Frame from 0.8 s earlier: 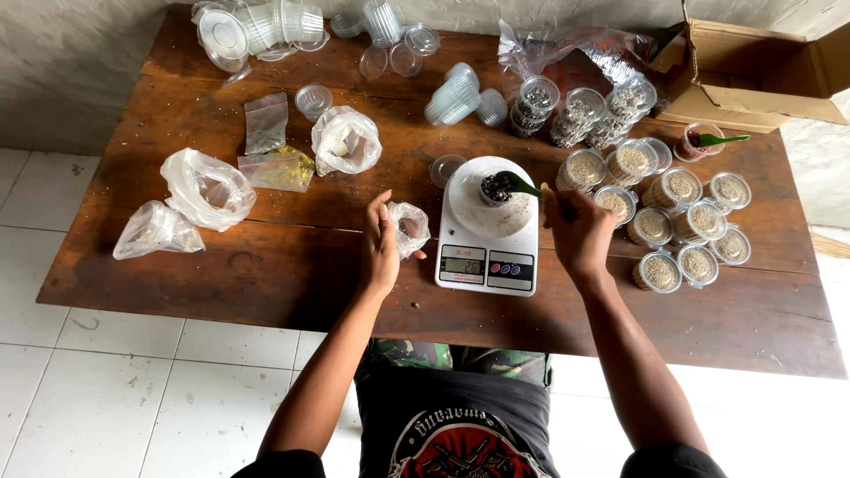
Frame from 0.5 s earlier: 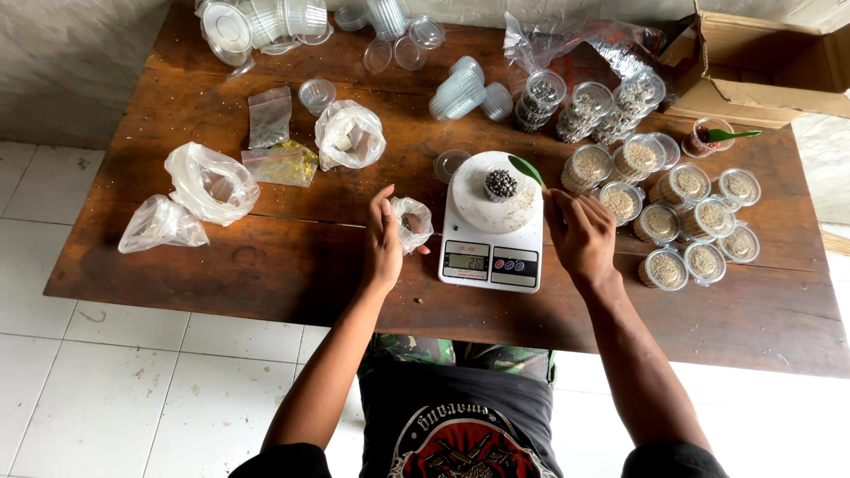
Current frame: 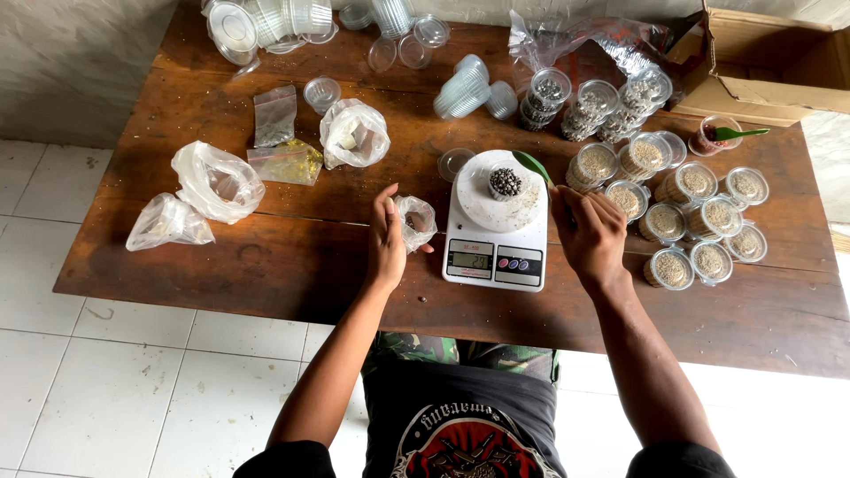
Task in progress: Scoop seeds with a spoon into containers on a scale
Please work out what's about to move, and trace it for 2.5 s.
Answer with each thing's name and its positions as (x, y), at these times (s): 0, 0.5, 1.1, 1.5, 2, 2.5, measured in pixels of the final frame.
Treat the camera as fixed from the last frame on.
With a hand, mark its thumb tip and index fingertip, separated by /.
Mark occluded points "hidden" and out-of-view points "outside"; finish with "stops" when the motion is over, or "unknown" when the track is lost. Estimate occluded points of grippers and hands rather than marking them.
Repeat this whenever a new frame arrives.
green plastic spoon: (534, 167) (521, 183) (534, 171) (463, 218) (427, 240) (439, 230)
left hand: (384, 203)/(394, 189) (384, 204)/(394, 190) (385, 204)/(394, 189) (386, 205)/(397, 188) (386, 210)/(397, 191) (401, 208)/(393, 189)
right hand: (558, 189)/(557, 196) (543, 201)/(546, 207) (561, 190)/(563, 195) (497, 222)/(501, 228) (448, 242)/(450, 251) (465, 232)/(471, 245)

